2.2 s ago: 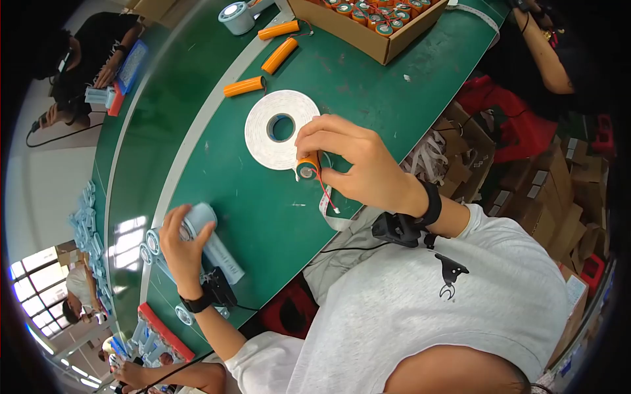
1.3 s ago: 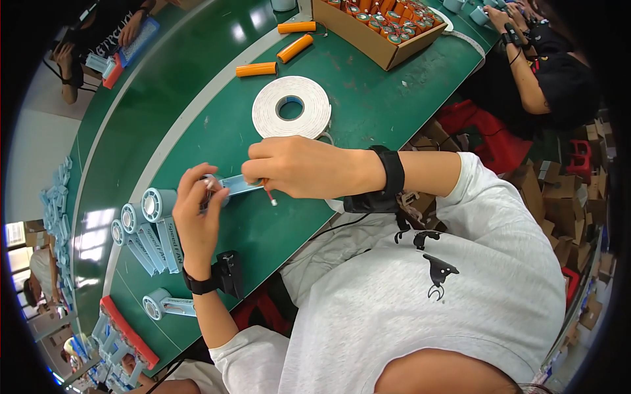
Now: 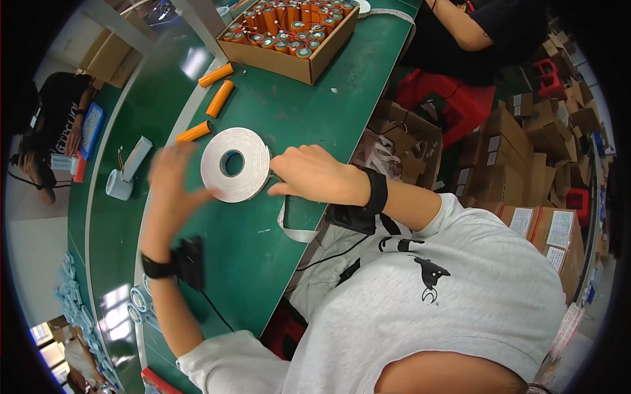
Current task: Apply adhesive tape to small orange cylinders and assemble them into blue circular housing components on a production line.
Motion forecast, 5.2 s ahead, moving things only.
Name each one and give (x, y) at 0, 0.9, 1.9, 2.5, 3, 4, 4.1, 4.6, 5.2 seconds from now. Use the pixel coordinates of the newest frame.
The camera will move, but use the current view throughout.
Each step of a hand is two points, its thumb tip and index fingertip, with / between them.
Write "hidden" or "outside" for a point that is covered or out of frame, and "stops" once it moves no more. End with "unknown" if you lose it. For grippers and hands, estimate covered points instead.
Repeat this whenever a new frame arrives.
white adhesive tape roll: (235, 164) (146, 270) (169, 250) (168, 229) (183, 205) (209, 187) stops
orange cylindrical battery: (194, 132) (240, 175) (171, 223) (184, 143) (197, 131) (182, 276) (178, 293) (194, 288) (208, 283)
light blue fan housing: (168, 306) (168, 306) (168, 306) (168, 306) (168, 306) (201, 280) (206, 278) (205, 286) (202, 292)
left hand: (212, 193)/(194, 147) (183, 252)/(146, 260) (213, 250)/(184, 246) (217, 216)/(187, 222) (225, 217)/(204, 219) (208, 290)/(186, 278) (218, 286)/(199, 276) (215, 275)/(209, 273) (209, 269)/(193, 264)
right hand: (273, 194)/(291, 177) (235, 176)/(226, 168) (174, 230)/(160, 217) (176, 116)/(170, 116) (189, 91)/(183, 87) (207, 252)/(188, 253) (205, 258)/(187, 263) (225, 253)/(216, 258) (218, 249)/(210, 250)

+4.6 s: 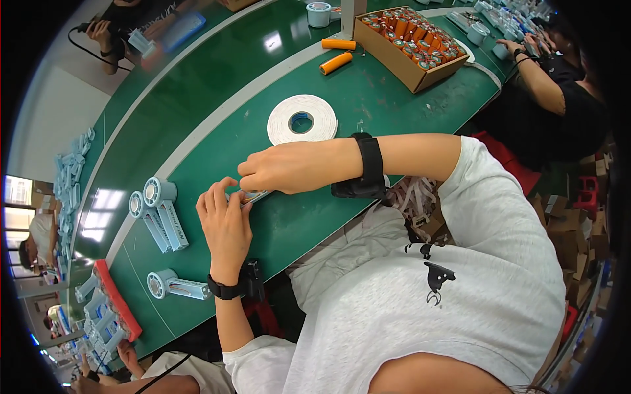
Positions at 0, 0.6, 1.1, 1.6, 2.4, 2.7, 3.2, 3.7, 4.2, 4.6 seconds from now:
white adhesive tape roll: (302, 122) (302, 122) (302, 122) (302, 122) (297, 123) (281, 112) (246, 111) (236, 112) (236, 114) (241, 117)
orange cylindrical battery: (260, 183) (260, 194) (269, 188) (183, 56) (251, 41) stops
orange cylindrical battery: (336, 63) (336, 63) (336, 63) (336, 63) (339, 110) (353, 131) (356, 118) (352, 73) (287, 87) (305, 74)
light blue fan housing: (248, 196) (242, 200) (256, 198) (170, 69) (323, 10) stops
left hand: (244, 204)/(241, 198) (243, 194)/(233, 181) (242, 206)/(232, 176) (165, 91)/(151, 70) (299, 162)/(282, 135) (283, 154)/(262, 132) (259, 150)/(232, 126) (261, 146)/(234, 123) (256, 144)/(230, 123) (272, 137)/(238, 121)
right hand: (271, 186)/(262, 184) (262, 182)/(253, 179) (264, 187)/(247, 184) (340, 71)/(339, 67) (312, 123)/(318, 122) (313, 155)/(318, 147) (308, 147)/(312, 146) (311, 80)/(301, 74) (256, 91)/(247, 85) (280, 67)/(275, 59)

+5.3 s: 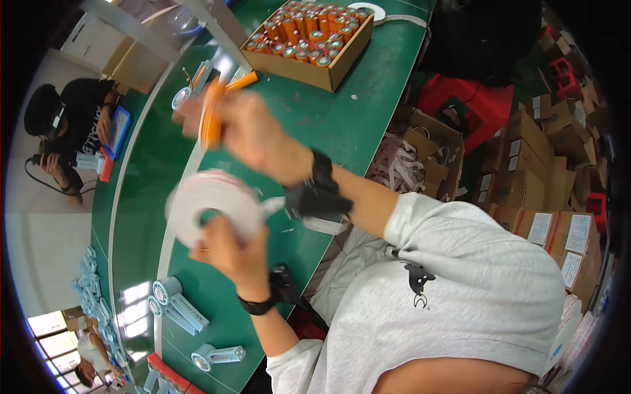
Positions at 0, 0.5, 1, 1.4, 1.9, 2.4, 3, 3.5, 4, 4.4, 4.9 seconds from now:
white adhesive tape roll: (214, 211) (222, 176) stops
orange cylindrical battery: (212, 115) (259, 95) (218, 221) (214, 268) (221, 288) (241, 298) hidden hidden (243, 298) (221, 199) (167, 140)
orange cylindrical battery: (242, 82) (242, 82) (242, 82) (242, 82) (242, 82) (242, 82) (242, 82) (242, 82) (242, 82) (242, 82) (246, 104)
light blue fan housing: (176, 300) (176, 300) (224, 282) (230, 289) (230, 284) (224, 303) (236, 317) (234, 319) (220, 339) (193, 214) (158, 155)
left hand: (248, 218)/(215, 216) (188, 231)/(163, 214) (207, 270)/(190, 264) (238, 294)/(226, 275) (243, 285)/(239, 269) (251, 279)/(245, 272) (236, 274)/(232, 274) (234, 278)/(225, 270) (240, 282)/(204, 268) (186, 205)/(154, 171) (158, 175)/(136, 151)
right hand: (221, 76)/(203, 77) (263, 96)/(221, 82) (238, 211)/(204, 188) (243, 250)/(212, 238) (251, 271)/(230, 264) (262, 273)/(250, 279) (271, 265)/(263, 261) (251, 269)/(248, 262) (274, 250)/(254, 248) (245, 181)/(228, 166) (231, 100)/(230, 92)

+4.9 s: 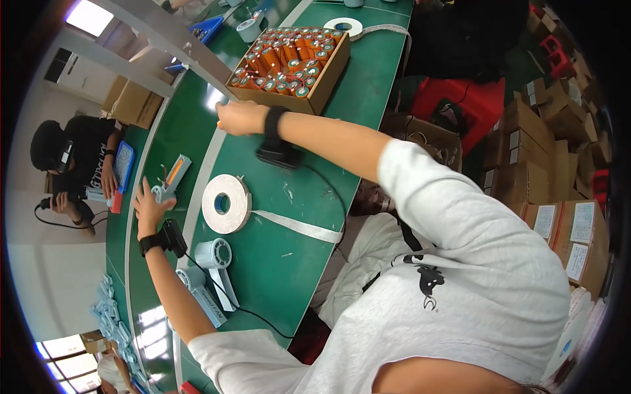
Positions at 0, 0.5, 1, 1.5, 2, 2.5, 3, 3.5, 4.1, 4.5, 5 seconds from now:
white adhesive tape roll: (226, 204) (222, 202) (203, 230) (179, 257) (184, 255) (170, 285) (196, 259) (212, 228) (258, 185) stops
orange cylindrical battery: (175, 170) (188, 148) (188, 148) (188, 148) (188, 148) (188, 148) (188, 148) hidden hidden hidden hidden
orange cylindrical battery: (245, 132) (253, 160) (277, 197) (281, 214) (248, 210) (265, 223) (197, 227) (222, 157) (288, 141) (292, 126) (278, 151)
light blue fan housing: (168, 184) (182, 179) (182, 179) (182, 179) (182, 179) (182, 179) (182, 179) (182, 179) (182, 179) hidden hidden
pair of light blue fan housings: hidden hidden hidden hidden hidden (150, 249) (150, 249) (150, 249) (150, 249) (178, 176) (210, 193)
left hand: (169, 204)/(147, 182) (241, 219)/(222, 203) (231, 244)/(197, 233) (219, 251)/(182, 251) (219, 256)/(181, 259) (205, 267)/(168, 276) (236, 260)/(198, 257) (255, 228)/(225, 227) (154, 235)/(127, 203) (183, 203)/(162, 200) (226, 273)/(212, 234)
right hand: (230, 128)/(227, 121) (259, 168)/(246, 154) (260, 220)/(265, 215) (277, 234)/(275, 222) (239, 224)/(236, 221) (255, 246)/(251, 241) (198, 239)/(194, 229) (215, 131)/(208, 126) (287, 154)/(263, 132) (285, 132)/(268, 115) (284, 164)/(268, 147)

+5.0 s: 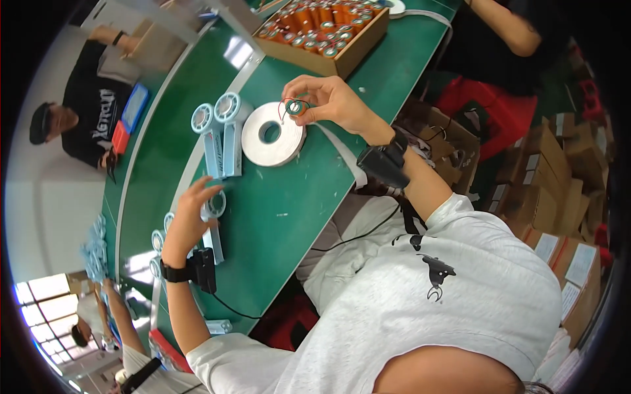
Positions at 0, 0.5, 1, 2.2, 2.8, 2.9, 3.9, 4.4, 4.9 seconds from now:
white adhesive tape roll: (272, 134) (272, 134) (272, 134) (272, 134) (272, 134) (272, 134) (272, 134) (273, 155) (290, 173)
orange cylindrical battery: (297, 108) (285, 159) (231, 236) (242, 245) (250, 235) (250, 235) hidden hidden (149, 134)
light blue fan housing: (213, 217) (216, 229) (250, 239) (235, 249) (235, 246) (234, 246) (148, 153) stops
left hand: (221, 221)/(215, 180) (223, 230)/(199, 220) (252, 244)/(245, 232) (234, 234)/(232, 229) (247, 244)/(227, 226) (249, 245)/(227, 226) (172, 153)/(164, 112) (297, 170)/(264, 126) (309, 207)/(293, 175)
right hand: (300, 122)/(287, 102) (290, 169)/(277, 138) (264, 230)/(242, 213) (260, 228)/(252, 224) (271, 224)/(261, 224) (270, 223)/(259, 222) (314, 138)/(319, 125) (332, 146)/(336, 142) (297, 66)/(284, 35)

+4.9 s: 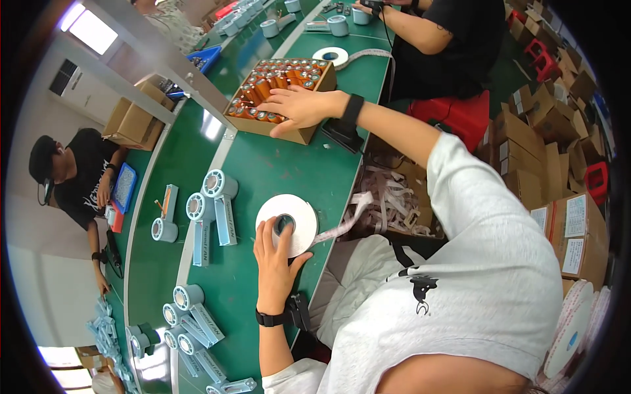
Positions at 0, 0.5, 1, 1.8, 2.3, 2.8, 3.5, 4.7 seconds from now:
white adhesive tape roll: (286, 226) (210, 273) (196, 328) (198, 323) (198, 334) (212, 301) (202, 299) (211, 296)
bunch of orange batteries: hidden hidden (279, 112) (249, 102) (259, 176) (264, 174) stops
orange cylindrical battery: hidden hidden hidden (267, 144) (279, 251) (267, 251) (259, 271) (206, 269)
left hand: (309, 254)/(288, 227) (245, 291)/(217, 277) (212, 347)/(199, 335) (206, 348)/(197, 332) (201, 367)/(190, 348) (243, 305)/(215, 298) (241, 295)/(207, 292) (243, 302)/(217, 293)
right hand: (273, 131)/(257, 105) (253, 121)/(255, 102) (271, 127)/(265, 111) (225, 81)/(234, 77) (236, 162)/(234, 145) (263, 271)/(253, 263) (248, 287)/(255, 290) (202, 279)/(199, 275)

